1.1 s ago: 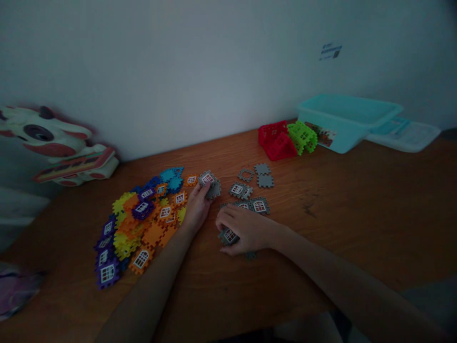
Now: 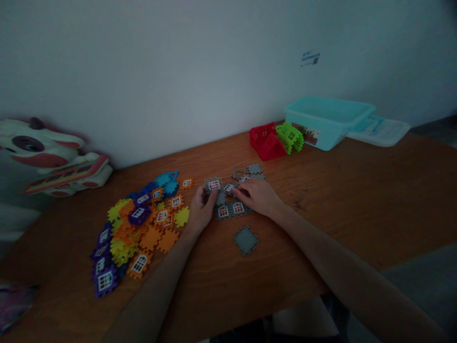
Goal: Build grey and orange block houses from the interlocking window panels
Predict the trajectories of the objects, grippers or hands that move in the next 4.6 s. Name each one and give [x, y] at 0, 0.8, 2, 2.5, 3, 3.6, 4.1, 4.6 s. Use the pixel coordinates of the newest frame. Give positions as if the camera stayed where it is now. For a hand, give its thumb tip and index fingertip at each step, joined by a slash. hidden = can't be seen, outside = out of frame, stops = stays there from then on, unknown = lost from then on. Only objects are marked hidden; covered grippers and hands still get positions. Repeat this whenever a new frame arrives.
grey arched-window panel: [223, 212] [223, 212] [223, 210] [223, 209] [220, 204] [207, 197] [208, 197] [219, 203]
grey arched-window panel: [239, 208] [239, 208] [239, 208] [239, 208] [236, 202] [246, 187] [243, 201] [242, 201]
plain grey panel: [220, 197] [222, 203] [210, 192] stops
grey square-window panel: [214, 185] [220, 189] [243, 177] [238, 182] [234, 191] stops
left hand: [220, 189]/[216, 187] [223, 192]/[224, 191] [235, 207]/[227, 191] [239, 216]/[231, 200] [234, 207]/[227, 193] [219, 192]/[215, 189] [215, 190]/[214, 190] [224, 197]/[223, 191]
right hand: [233, 190]/[240, 196] [234, 188]/[234, 179] [245, 178]/[245, 171] [239, 186]/[237, 176] [235, 199]/[235, 197] [246, 183]/[248, 183] [240, 196]/[241, 190] [248, 256]/[238, 233]

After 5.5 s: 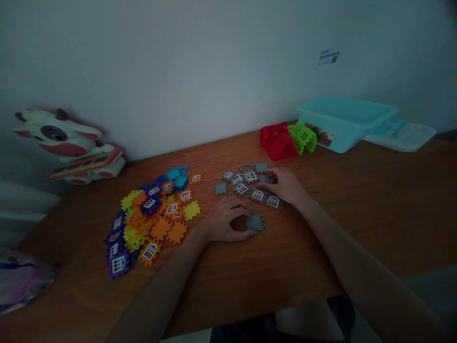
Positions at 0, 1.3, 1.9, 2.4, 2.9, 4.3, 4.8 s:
grey arched-window panel: [258, 195] [258, 195] [258, 195] [265, 197] [269, 195] [249, 201] [248, 199]
grey arched-window panel: [273, 202] hidden hidden hidden [284, 207] [253, 183] [255, 181]
plain grey panel: [266, 179] [239, 199] [240, 200] [234, 192] [235, 193] [238, 197] [238, 197]
left hand: [253, 233]/[253, 219] [244, 207]/[241, 189] [243, 211]/[240, 191] [239, 198]/[230, 184] [237, 198]/[232, 183] [240, 201]/[238, 204] [230, 190]/[230, 191]
right hand: [256, 184]/[262, 174] [239, 194]/[241, 192] [244, 214]/[252, 202] [247, 207]/[258, 203] [259, 199]/[265, 188] [239, 185]/[248, 186] [242, 180]/[247, 180]

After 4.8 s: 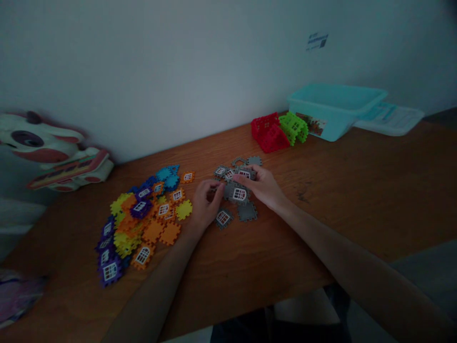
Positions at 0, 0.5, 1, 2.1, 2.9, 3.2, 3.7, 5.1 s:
grey arched-window panel: [239, 194] [263, 186] stops
grey arched-window panel: [245, 175] [262, 197] stops
plain grey panel: [214, 186] [216, 187] [216, 188] [200, 205] [219, 209] [227, 215] [236, 222] [231, 217]
plain grey panel: [254, 161] [254, 161] [253, 163] [252, 175] [249, 198] [253, 200] [254, 206] [253, 211]
left hand: [222, 186]/[222, 187] [219, 190]/[217, 181] [222, 191]/[216, 179] [221, 206]/[201, 198] [237, 226]/[228, 198] [243, 233]/[234, 203] [251, 243]/[242, 212] [246, 237]/[233, 206]
right hand: [233, 175]/[238, 175] [258, 171]/[256, 163] [251, 173]/[257, 173] [249, 174]/[243, 166] [254, 208]/[246, 191] [260, 210]/[251, 193] [258, 216]/[252, 200] [255, 224]/[248, 206]

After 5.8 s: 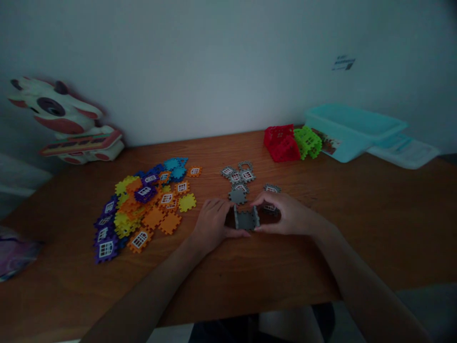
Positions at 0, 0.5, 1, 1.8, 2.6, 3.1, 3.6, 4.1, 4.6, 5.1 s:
grey square base panel: [246, 220] [247, 222] [247, 222] [247, 222] [246, 221] [241, 211] [238, 206] [250, 221] stops
grey arched-window panel: [220, 215] [220, 215] [220, 215] [220, 215] [220, 215] [220, 215] [220, 215] [219, 215] [219, 215] [221, 198]
grey arched-window panel: [270, 207] [270, 207] [270, 207] [270, 207] [270, 207] [270, 207] [270, 207] [272, 204] [276, 198] [280, 192]
plain grey panel: [236, 216] [237, 218] [237, 218] [237, 218] [236, 216] [230, 204] [226, 198] [240, 217] stops
plain grey panel: [256, 217] [257, 218] [257, 218] [257, 218] [257, 218] [251, 203] [247, 197] [260, 219] stops
plain grey panel: [238, 196] [238, 196] [229, 192] [213, 181] [216, 183] stops
left hand: [249, 238]/[236, 208] [233, 225]/[239, 202] [219, 198]/[232, 197] [222, 197]/[221, 185] [242, 232]/[240, 199] [236, 214]/[231, 200] [233, 207]/[229, 196] [245, 238]/[240, 205] [223, 230]/[224, 200] [219, 205]/[222, 192]
right hand: [257, 229]/[252, 209] [264, 201]/[257, 194] [256, 196]/[255, 193] [256, 201]/[261, 185] [256, 200]/[259, 186] [257, 200]/[260, 187] [256, 200]/[259, 187] [262, 192]/[270, 178] [268, 194]/[270, 178] [268, 192]/[271, 177]

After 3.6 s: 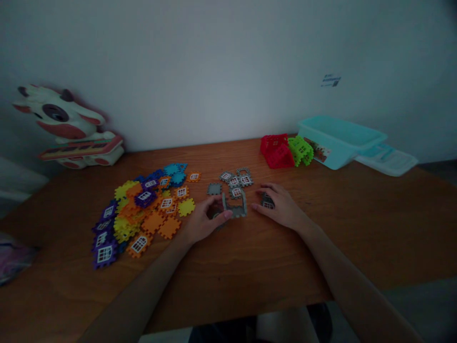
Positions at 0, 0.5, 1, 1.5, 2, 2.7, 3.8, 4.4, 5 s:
grey square base panel: [236, 211] [247, 226] stops
grey arched-window panel: [216, 214] [217, 217] [218, 220] [220, 203] stops
grey arched-window panel: hidden [270, 194] [269, 192] [264, 191] [277, 172] [239, 203] [205, 205] [207, 194] [212, 197]
grey arched-window panel: [268, 203] [267, 208] [271, 203] [274, 197] [280, 189] [242, 208] [279, 191] [286, 191] [286, 192]
plain grey panel: [224, 203] [238, 222] stops
plain grey panel: [244, 202] [257, 223] stops
left hand: [231, 212]/[228, 201] [243, 243]/[238, 210] [222, 235]/[222, 205] [218, 211]/[221, 198] [219, 209]/[222, 199] [241, 241]/[233, 205] [215, 213]/[206, 193] [200, 185]/[206, 186] [209, 188]/[212, 187]
right hand: [253, 205]/[256, 193] [259, 197]/[266, 184] [265, 199]/[266, 184] [264, 198]/[267, 184] [284, 173]/[278, 177] [249, 218]/[251, 203] [255, 215]/[262, 190] [277, 184]/[284, 176] [284, 192]/[285, 174]

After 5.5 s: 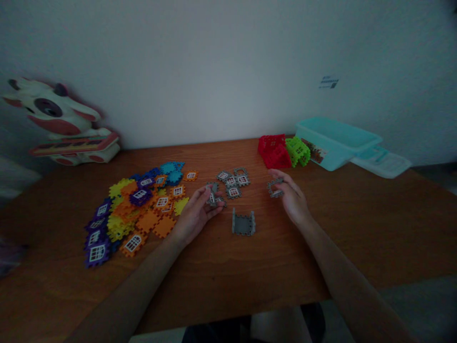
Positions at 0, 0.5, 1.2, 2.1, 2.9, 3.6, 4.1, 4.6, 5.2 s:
grey arched-window panel: [211, 197] [211, 196] [219, 202] [226, 210] [230, 209] [213, 196] [213, 192] [218, 200] [241, 216]
grey arched-window panel: [276, 189] [266, 195] [266, 195] [272, 184] [267, 193] [282, 189] [274, 186] [267, 191] [259, 214]
left hand: [211, 190]/[212, 188] [213, 191]/[213, 188] [226, 215]/[223, 191] [230, 227]/[226, 198] [235, 227]/[229, 199] [203, 193]/[218, 190] [203, 186]/[218, 188] [224, 211]/[220, 191] [233, 220]/[232, 196]
right hand: [277, 185]/[270, 172] [264, 192]/[275, 190] [259, 198]/[260, 185] [270, 192]/[265, 175] [255, 200]/[265, 185] [280, 175]/[280, 191] [266, 185]/[272, 182] [261, 196]/[263, 181] [255, 232]/[254, 201]

